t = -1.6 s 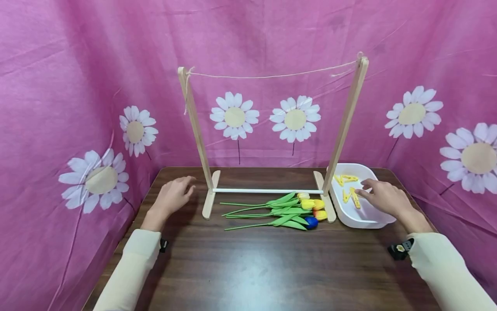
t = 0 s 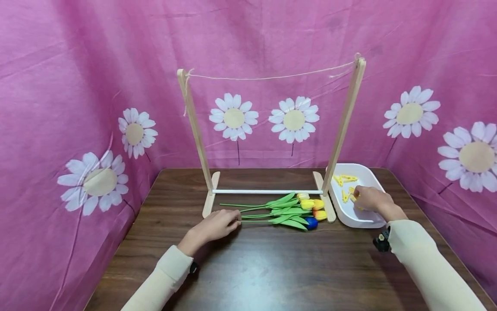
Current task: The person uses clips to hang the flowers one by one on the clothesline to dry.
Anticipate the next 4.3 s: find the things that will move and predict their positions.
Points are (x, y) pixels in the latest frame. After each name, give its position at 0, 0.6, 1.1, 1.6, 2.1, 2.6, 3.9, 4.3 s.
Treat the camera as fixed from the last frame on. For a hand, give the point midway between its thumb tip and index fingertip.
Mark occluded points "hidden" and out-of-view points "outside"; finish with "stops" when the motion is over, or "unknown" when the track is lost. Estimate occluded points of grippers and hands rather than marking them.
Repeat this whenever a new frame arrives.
blue tulip: (280, 220) (278, 214) (278, 207) (281, 196) (272, 182) (260, 167) (223, 129) (222, 122)
yellow clip: (355, 200) (360, 190) (356, 177) (351, 168) (349, 158) (333, 154) (260, 111) (237, 83)
left hand: (245, 225) (249, 210) (260, 191) (272, 181) (268, 167) (257, 150) (228, 106) (225, 96)
right hand: (366, 202) (367, 196) (364, 177) (353, 169) (350, 159) (334, 154) (264, 106) (241, 74)

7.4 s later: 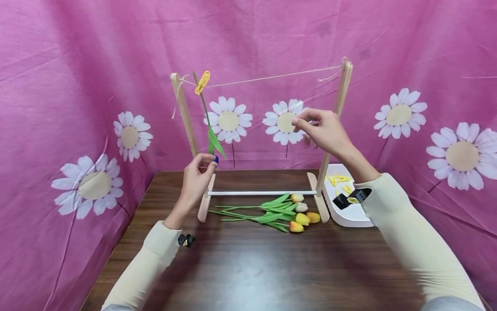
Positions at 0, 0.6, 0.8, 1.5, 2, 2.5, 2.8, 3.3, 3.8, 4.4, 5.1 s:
yellow tulip: (266, 211) (266, 211) (266, 211) (266, 211) (267, 207) (267, 204) (267, 202) (264, 192) (258, 187) (251, 179) (246, 156)
yellow clip: hidden (339, 197) (339, 197) (339, 197) (340, 197) (338, 183) (337, 179) (339, 167) (338, 162) (335, 165) (307, 154)
left hand: (218, 161) (232, 187) (234, 195) (240, 211) (242, 203) (240, 200) (240, 198) (240, 187) (238, 175) (245, 167) (248, 147)
right hand: (299, 122) (339, 153) (344, 161) (346, 195) (346, 196) (344, 190) (344, 184) (343, 169) (338, 166) (338, 167) (311, 154)

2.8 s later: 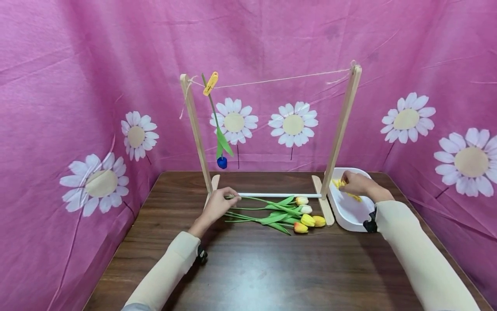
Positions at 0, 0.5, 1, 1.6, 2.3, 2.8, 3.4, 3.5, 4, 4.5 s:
yellow tulip: (272, 204) (270, 194) (264, 189) (257, 180) (253, 158) (248, 138) (242, 124) (241, 123) (241, 118) (240, 115)
yellow clip: (342, 182) (345, 170) (345, 166) (342, 168) (315, 157) (292, 141) (273, 120) (269, 117) (253, 94) (240, 80)
left hand: (244, 199) (245, 188) (243, 176) (251, 169) (254, 148) (253, 129) (249, 113) (249, 111) (247, 105) (248, 104)
right hand: (349, 187) (348, 172) (344, 169) (344, 170) (317, 157) (293, 141) (273, 120) (270, 116) (255, 86) (243, 66)

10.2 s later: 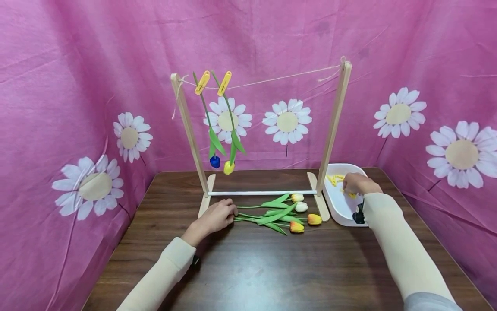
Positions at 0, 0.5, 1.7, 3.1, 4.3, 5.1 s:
red-orange tulip: (262, 220) (263, 220) (264, 218) (249, 198) (247, 176) (254, 150)
yellow clip: (351, 193) (350, 190) (347, 167) (337, 148) (338, 126) (295, 129)
left hand: (238, 219) (238, 219) (231, 213) (235, 180) (250, 166) (261, 144)
right hand: (354, 192) (354, 189) (357, 168) (341, 146) (345, 119) (299, 125)

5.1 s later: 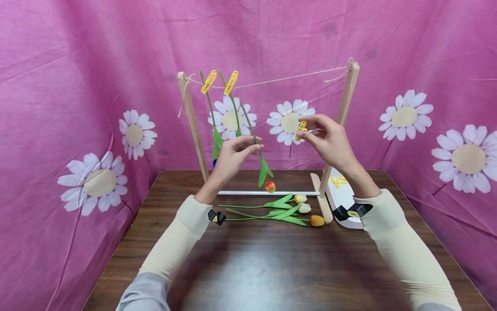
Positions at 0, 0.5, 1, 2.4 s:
red-orange tulip: (259, 150) (256, 131) (256, 122) (253, 119)
yellow clip: (301, 130) (285, 120) (273, 103) (253, 79)
left hand: (266, 144) (264, 122) (264, 112) (260, 108)
right hand: (305, 126) (288, 114) (278, 95) (256, 67)

